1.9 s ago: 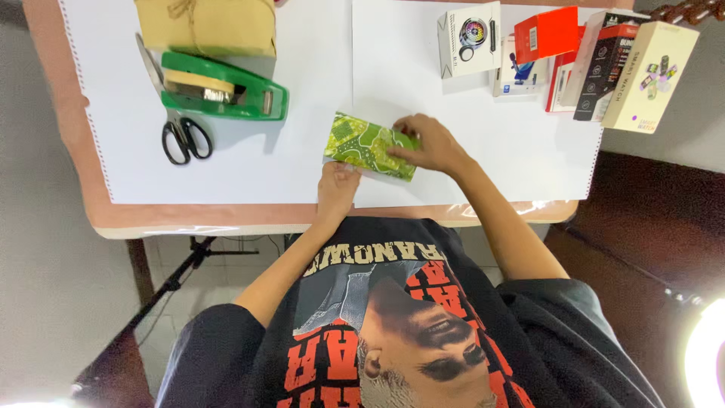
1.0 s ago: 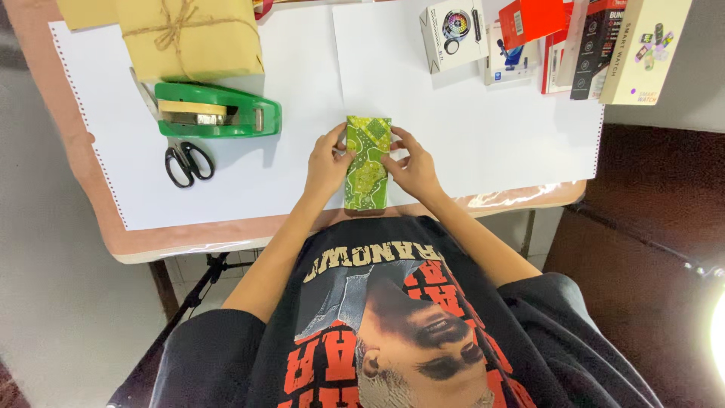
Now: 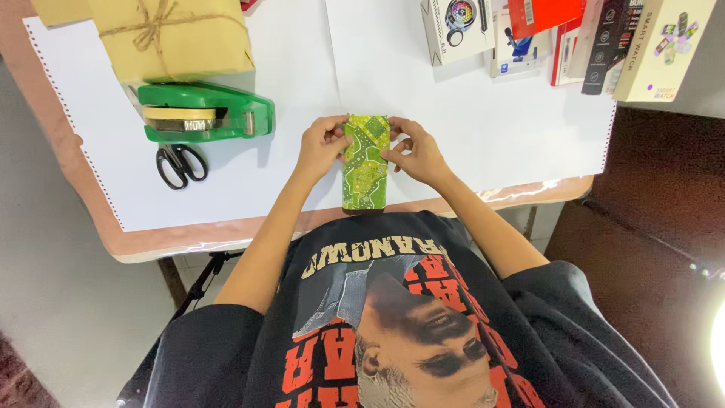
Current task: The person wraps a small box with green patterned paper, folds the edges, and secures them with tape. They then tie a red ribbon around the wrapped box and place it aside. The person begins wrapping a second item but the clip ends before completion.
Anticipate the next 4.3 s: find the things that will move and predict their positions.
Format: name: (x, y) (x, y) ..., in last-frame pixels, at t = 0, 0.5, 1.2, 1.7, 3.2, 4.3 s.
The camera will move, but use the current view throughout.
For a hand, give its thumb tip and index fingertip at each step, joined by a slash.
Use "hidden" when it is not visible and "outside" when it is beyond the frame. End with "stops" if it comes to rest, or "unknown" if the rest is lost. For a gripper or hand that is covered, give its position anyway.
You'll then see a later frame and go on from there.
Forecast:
left hand: (350, 139)/(348, 120) (352, 134)/(350, 123) (352, 130)/(351, 125) (354, 126)/(352, 124) (356, 133)/(345, 123) (355, 124)/(354, 125)
right hand: (384, 155)/(388, 121) (385, 145)/(387, 125) (383, 128)/(385, 126) (382, 127)/(383, 127) (378, 131)/(384, 110) (383, 120)/(388, 127)

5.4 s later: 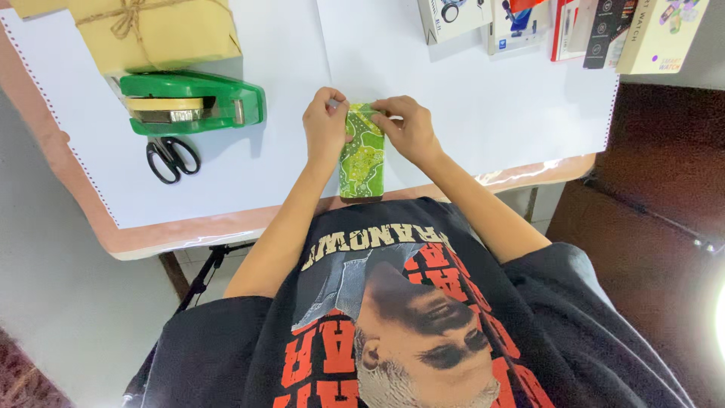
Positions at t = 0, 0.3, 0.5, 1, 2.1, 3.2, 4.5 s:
small box in green patterned paper: (362, 152) (363, 154) (362, 154) (361, 153) (364, 155) (370, 172) (353, 159)
left hand: (347, 103)/(345, 101) (348, 104)/(349, 107) (350, 122)/(347, 110) (350, 117)/(344, 106) (346, 125)/(345, 107) (350, 137)/(351, 120) (334, 140)/(330, 125)
right hand: (377, 117)/(375, 105) (375, 115)/(375, 106) (375, 114)/(375, 105) (373, 112)/(375, 105) (377, 114)/(379, 106) (390, 127)/(392, 114) (361, 127)/(362, 115)

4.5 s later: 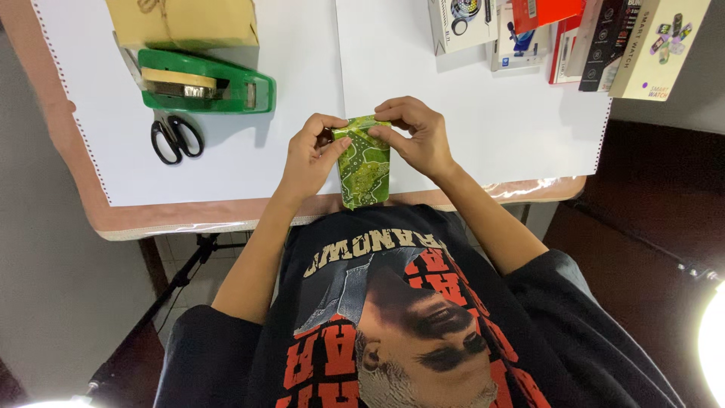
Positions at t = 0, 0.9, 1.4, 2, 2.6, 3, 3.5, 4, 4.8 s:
small box in green patterned paper: (364, 162) (339, 167) (336, 163) (338, 164) (345, 167) (344, 167) (341, 141) (343, 137) (369, 130)
piece of clear tape: hidden hidden hidden (280, 77) (276, 79) (284, 71) (350, 114) (373, 141) (376, 132)
left hand: (347, 142)/(345, 128) (315, 151)/(308, 141) (311, 148)/(305, 138) (314, 148)/(307, 136) (319, 147)/(314, 135) (319, 148)/(314, 138) (336, 157)/(326, 140) (349, 170)/(354, 150) (362, 158)/(358, 139)
right hand: (375, 131)/(377, 121) (259, 87)/(271, 84) (267, 90)/(288, 96) (292, 87)/(298, 87) (284, 82)/(287, 77) (300, 79)/(292, 70) (362, 114)/(358, 106) (379, 139)/(394, 103) (382, 137)/(411, 116)

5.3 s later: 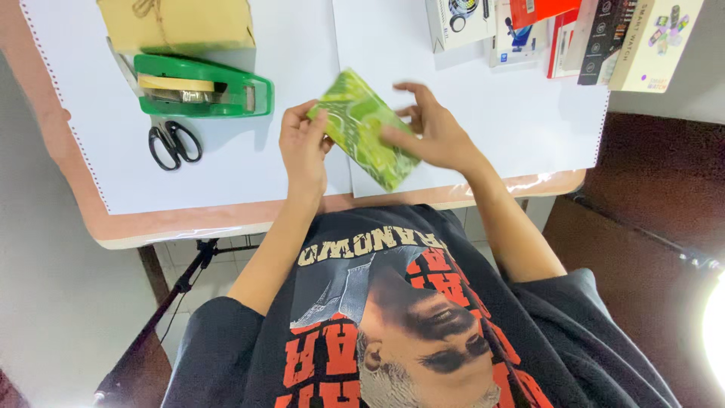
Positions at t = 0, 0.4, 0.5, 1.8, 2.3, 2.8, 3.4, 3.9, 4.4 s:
small box in green patterned paper: (365, 128) (374, 101) (381, 99) (370, 161) (371, 172) stops
left hand: (321, 112)/(317, 104) (341, 134)/(337, 128) (356, 142)/(352, 137) (353, 147)/(350, 128) (357, 149)/(357, 144) (359, 143)/(358, 145) (351, 140)/(353, 143) stops
right hand: (389, 138)/(403, 92) (395, 127)/(412, 104) (401, 117)/(415, 100) (391, 146)/(390, 129) (391, 150)/(388, 145) (390, 143)/(386, 142) (391, 146)/(388, 141) (389, 146)/(386, 142) (401, 129)/(394, 126)

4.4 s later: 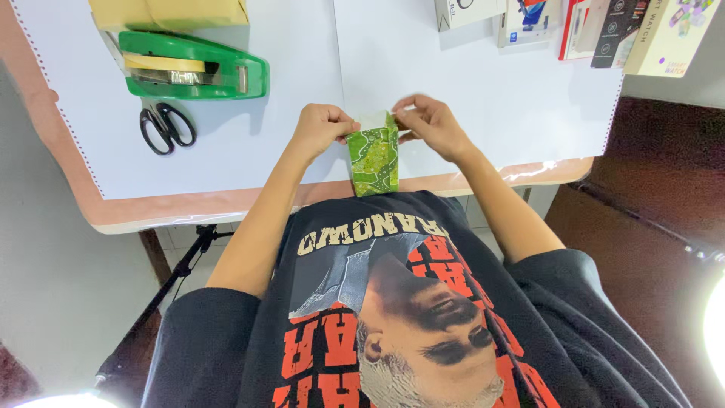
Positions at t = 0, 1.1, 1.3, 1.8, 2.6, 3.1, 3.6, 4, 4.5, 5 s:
small box in green patterned paper: (374, 159) (372, 158) (373, 156) (369, 145) stops
left hand: (356, 126)/(352, 130) (357, 124)/(353, 127) (359, 122)/(354, 123) (354, 103)/(351, 113) (358, 106)/(354, 110) (360, 106)/(352, 111) (365, 129)/(358, 111) (355, 110)/(350, 112) (356, 115)/(348, 106) (383, 154)/(369, 111)
right hand: (402, 115)/(395, 112) (389, 121)/(387, 121) (386, 118)/(386, 118) (389, 96)/(391, 99) (389, 103)/(392, 111) (394, 103)/(397, 99) (397, 101)/(394, 102) (386, 110)/(390, 112) stops

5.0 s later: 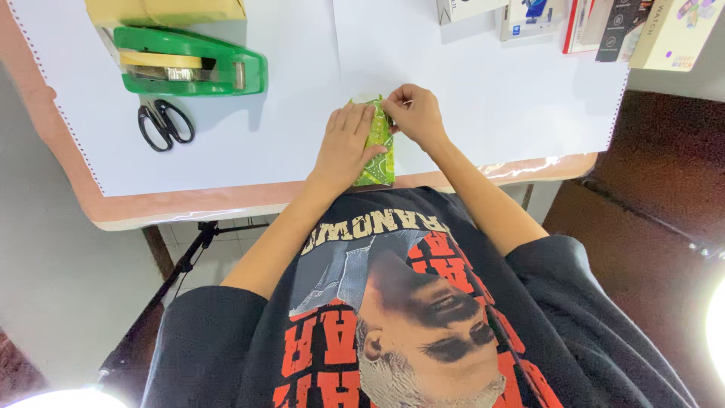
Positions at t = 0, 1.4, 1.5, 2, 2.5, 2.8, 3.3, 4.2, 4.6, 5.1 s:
small box in green patterned paper: (373, 143) (374, 145) (371, 143) (368, 139) (366, 144) (367, 144) (368, 142) (368, 152) (362, 153) (346, 157)
left hand: (385, 151)/(371, 107) (370, 132)/(358, 106) (368, 128)/(357, 106) (363, 123)/(357, 106) (361, 124)/(356, 112) (362, 122)/(354, 111) (361, 121)/(354, 111) (360, 134)/(362, 112) (353, 138)/(355, 119) (332, 143)/(331, 127)
right hand: (385, 102)/(389, 106) (388, 115)/(387, 105) (389, 117)/(388, 105) (390, 120)/(387, 106) (388, 123)/(386, 112) (388, 119)/(387, 108) (386, 119)/(390, 89) (382, 122)/(376, 112) (376, 125)/(372, 112) (350, 116)/(348, 107)

